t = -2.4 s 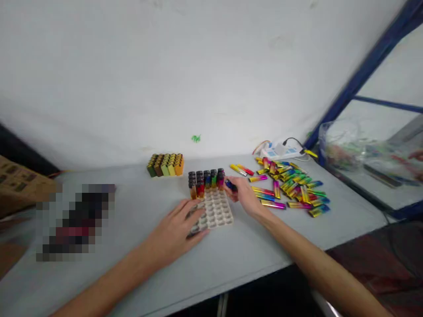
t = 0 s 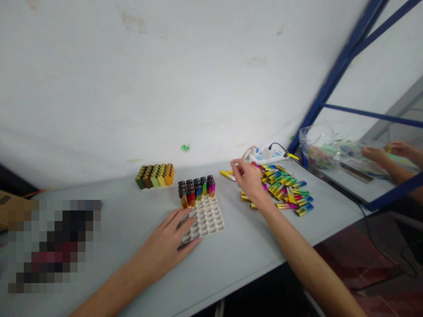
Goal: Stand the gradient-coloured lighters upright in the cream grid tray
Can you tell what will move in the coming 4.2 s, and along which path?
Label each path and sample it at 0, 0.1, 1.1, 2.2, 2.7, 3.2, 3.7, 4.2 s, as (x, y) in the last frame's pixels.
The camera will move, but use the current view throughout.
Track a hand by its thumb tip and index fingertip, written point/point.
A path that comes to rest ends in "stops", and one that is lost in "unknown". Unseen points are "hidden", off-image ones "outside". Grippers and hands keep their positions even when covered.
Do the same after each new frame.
red-gold lighter: hidden (250, 166) (239, 173) (228, 185) (211, 195) (194, 204) stops
right hand: (233, 166)/(230, 165) (243, 165)/(241, 164) (235, 168)/(238, 166) (217, 181)/(228, 192) (209, 191)/(212, 191) (194, 205)/(198, 206) (193, 204)/(199, 200) (226, 179)/(225, 179)

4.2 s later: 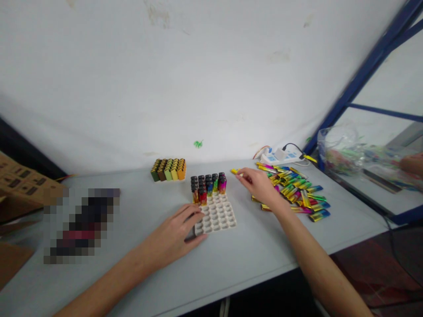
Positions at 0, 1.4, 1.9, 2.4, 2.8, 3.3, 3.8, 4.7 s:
red-gold lighter: (243, 174) (240, 175) (231, 187) (218, 189) (208, 200) (204, 202) stops
red-gold lighter: (263, 195) (263, 195) (263, 195) (263, 195) (263, 195) (263, 195) (263, 195) (251, 185)
left hand: (202, 232)/(207, 218) (203, 233)/(207, 219) (204, 234)/(207, 219) (205, 234)/(207, 219) (206, 233)/(205, 218) (205, 232)/(207, 222) (202, 231)/(201, 225) (204, 232)/(202, 226)
right hand: (237, 177)/(236, 177) (239, 169)/(236, 172) (224, 187)/(232, 198) (218, 189)/(216, 191) (209, 198)/(209, 196) (203, 203)/(207, 206) (221, 193)/(224, 197) (249, 185)/(252, 182)

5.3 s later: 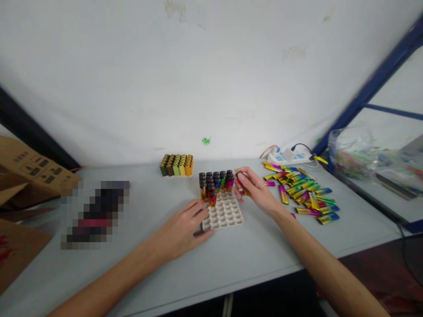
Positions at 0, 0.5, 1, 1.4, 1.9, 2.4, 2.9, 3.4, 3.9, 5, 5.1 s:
cream grid tray: (223, 210) (223, 211) (223, 211) (223, 213) (223, 213) (220, 214) (222, 205) stops
red-gold lighter: (242, 183) (238, 186) (234, 184) (218, 199) (218, 199) (214, 201) (213, 196) stops
red-gold lighter: hidden hidden hidden hidden hidden hidden hidden hidden (321, 200) (275, 163) (267, 165)
left hand: (212, 229)/(210, 223) (212, 229)/(210, 222) (208, 230)/(210, 223) (207, 230)/(208, 222) (207, 230)/(209, 223) (207, 230)/(209, 224) (208, 220)/(207, 217) stops
right hand: (239, 175)/(236, 178) (231, 185)/(239, 196) (235, 181)/(232, 189) (221, 198)/(219, 196) (221, 201)/(218, 197) (212, 206)/(219, 204) (238, 184)/(241, 191) (299, 183)/(298, 184) (319, 196)/(317, 195) (276, 167)/(270, 164) (270, 168)/(265, 166)

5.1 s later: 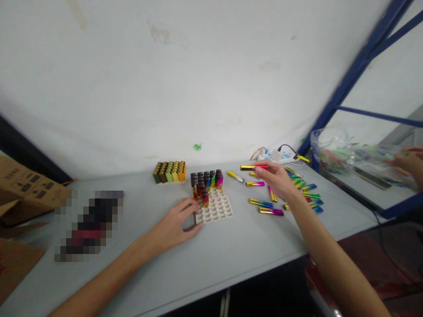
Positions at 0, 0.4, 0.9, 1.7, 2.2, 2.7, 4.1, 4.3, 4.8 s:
red-gold lighter: (254, 167) (231, 179) (222, 189) (227, 192) (211, 201) (208, 203) stops
green-gold lighter: hidden hidden hidden hidden hidden hidden (254, 165) (245, 164) (231, 180)
right hand: (256, 170)/(252, 168) (232, 174)/(226, 176) (218, 186)/(223, 198) (225, 179)/(218, 193) (210, 198)/(212, 198) (207, 204)/(213, 205) (256, 169)/(256, 170) (246, 165)/(247, 165) (230, 178)/(228, 178)

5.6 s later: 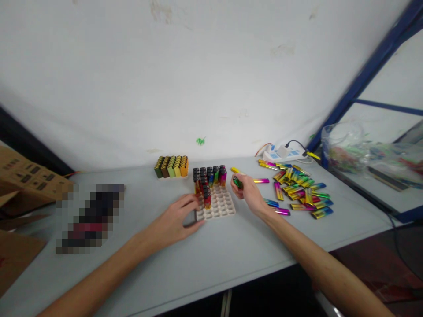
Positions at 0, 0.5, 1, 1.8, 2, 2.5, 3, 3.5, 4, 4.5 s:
green-gold lighter: (237, 182) (231, 183) (223, 179) (217, 177) stops
magenta-gold lighter: (260, 180) (260, 180) (260, 180) (260, 180) (260, 180) (260, 180) (258, 180) (252, 175) (250, 176) (244, 179)
right hand: (233, 172)/(238, 190) (230, 172)/(222, 181) (221, 177)/(224, 179) (215, 180)/(215, 173) (222, 176)/(221, 170) (262, 173)/(260, 167) (256, 182)/(257, 181) (248, 174)/(249, 176) (240, 173)/(248, 185) (234, 177)/(237, 183)

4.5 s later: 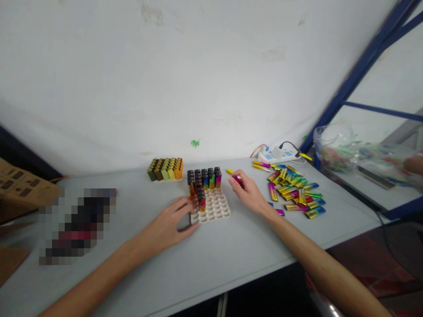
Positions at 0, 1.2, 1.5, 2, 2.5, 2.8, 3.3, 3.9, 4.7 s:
magenta-gold lighter: (238, 180) (219, 183) (219, 183) (219, 183) (219, 183) (219, 183) (219, 183) (219, 183) hidden
magenta-gold lighter: (261, 165) (261, 165) (261, 164) (254, 175) (246, 183) (246, 183) hidden hidden hidden
amber-gold lighter: (261, 168) (261, 168) (260, 166) (255, 173) (248, 173) (241, 173) (232, 181) (234, 186) (206, 181)
right hand: (229, 179)/(232, 184) (220, 190)/(226, 190) (259, 166)/(255, 165) (256, 178)/(255, 176) (251, 175)/(250, 177) (243, 172)/(244, 174) (228, 183)/(229, 186) (231, 177)/(238, 194) (213, 166)/(209, 173)

